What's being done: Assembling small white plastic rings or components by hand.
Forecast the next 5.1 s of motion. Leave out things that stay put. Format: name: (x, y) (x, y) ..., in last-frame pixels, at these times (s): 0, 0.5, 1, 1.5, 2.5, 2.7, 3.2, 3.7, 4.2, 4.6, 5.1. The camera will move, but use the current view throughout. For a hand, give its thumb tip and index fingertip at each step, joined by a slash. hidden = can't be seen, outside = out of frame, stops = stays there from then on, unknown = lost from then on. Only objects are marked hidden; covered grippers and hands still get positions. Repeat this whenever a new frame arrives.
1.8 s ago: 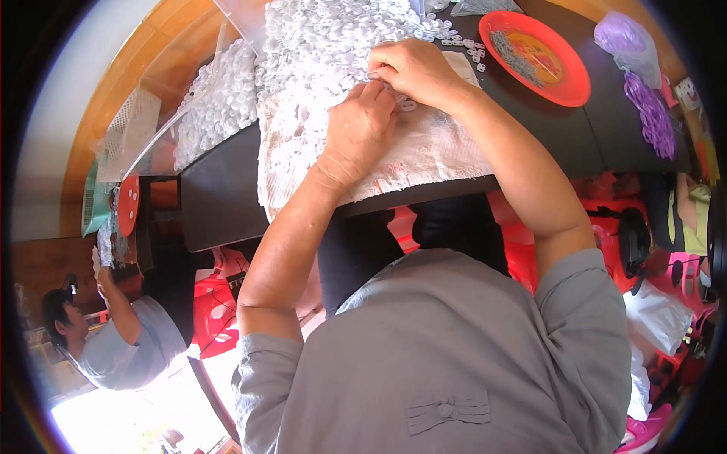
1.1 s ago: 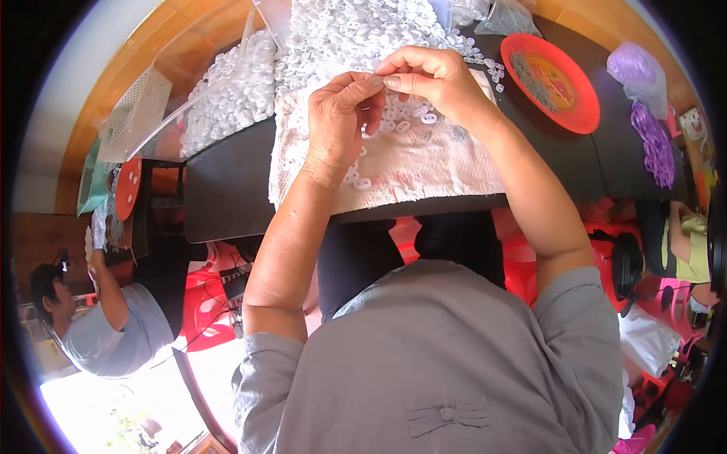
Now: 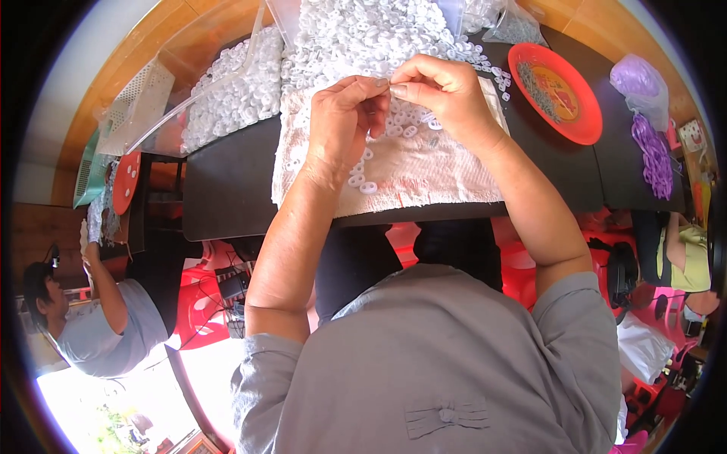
left hand: (377, 82)/(383, 88) (386, 84)/(387, 89) (381, 83)/(385, 90) (388, 85)/(388, 87) (383, 87)/(388, 89) (383, 88)/(388, 89) (384, 91)/(389, 92) (385, 99)/(385, 93) stops

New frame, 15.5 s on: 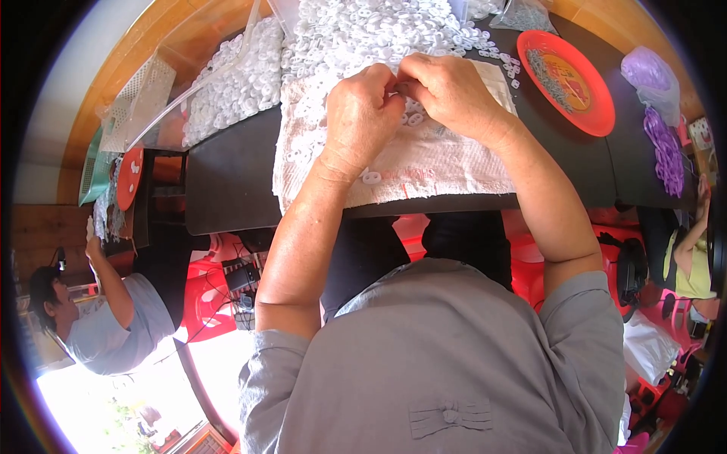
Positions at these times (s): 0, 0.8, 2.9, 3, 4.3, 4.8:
left hand: (393, 98)/(391, 91) (394, 91)/(390, 86) (397, 82)/(393, 79) (398, 82)/(393, 79) (394, 88)/(393, 84) (392, 89)/(391, 85)

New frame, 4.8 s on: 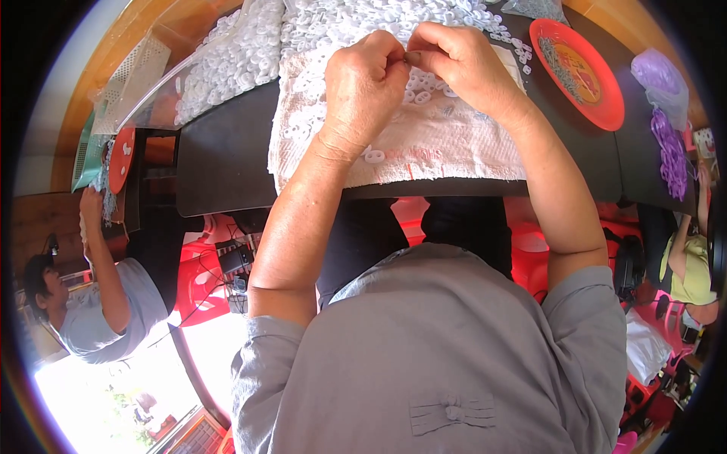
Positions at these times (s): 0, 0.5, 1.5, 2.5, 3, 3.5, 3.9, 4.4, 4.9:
small bunch of thin metal pins: (407, 57) (405, 58) (408, 50) (414, 36) (417, 36) hidden hidden hidden hidden
left hand: (399, 65)/(398, 61) (398, 66)/(399, 61) (403, 59)/(400, 56) (437, 104)/(436, 96) (436, 105)/(439, 99) (401, 59)/(401, 58) (379, 55)/(379, 56) (375, 49)/(372, 56) (397, 66)/(395, 74)
right hand: (412, 56)/(418, 55) (413, 55)/(421, 52) (413, 50)/(411, 57) (415, 37)/(423, 45) (419, 36)/(423, 42) (418, 39)/(419, 42) (379, 52)/(385, 52) (380, 53)/(386, 60) (401, 70)/(399, 68)

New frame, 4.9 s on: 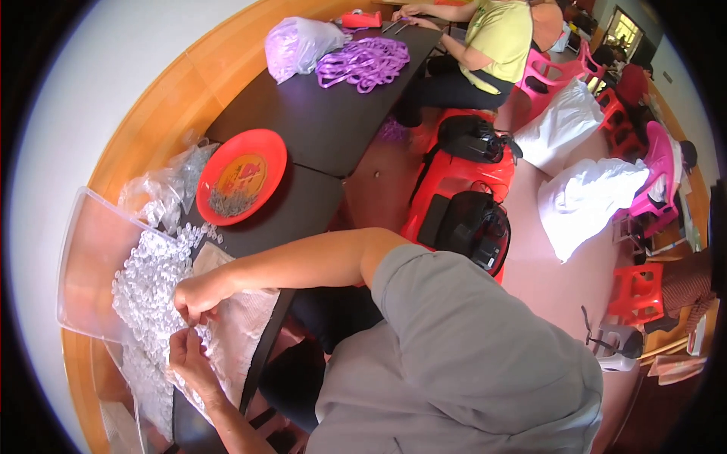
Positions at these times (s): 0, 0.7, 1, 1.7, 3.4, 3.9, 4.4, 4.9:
small bunch of thin metal pins: hidden hidden hidden (200, 321) hidden (203, 325) (191, 324) (181, 332)
left hand: (191, 330)/(196, 332) (200, 330)/(207, 332) (201, 333)/(209, 333) (200, 327)/(207, 326) (200, 344)/(198, 339) (199, 387)/(200, 386) (215, 395)/(212, 395) (235, 385)/(228, 390)
right hand: (195, 327)/(194, 326) (204, 324)/(203, 323) (203, 315)/(200, 317) (200, 319)/(201, 318) (191, 332)/(193, 327) (202, 322)/(204, 320) (190, 322)/(189, 322) (181, 331)/(179, 332)

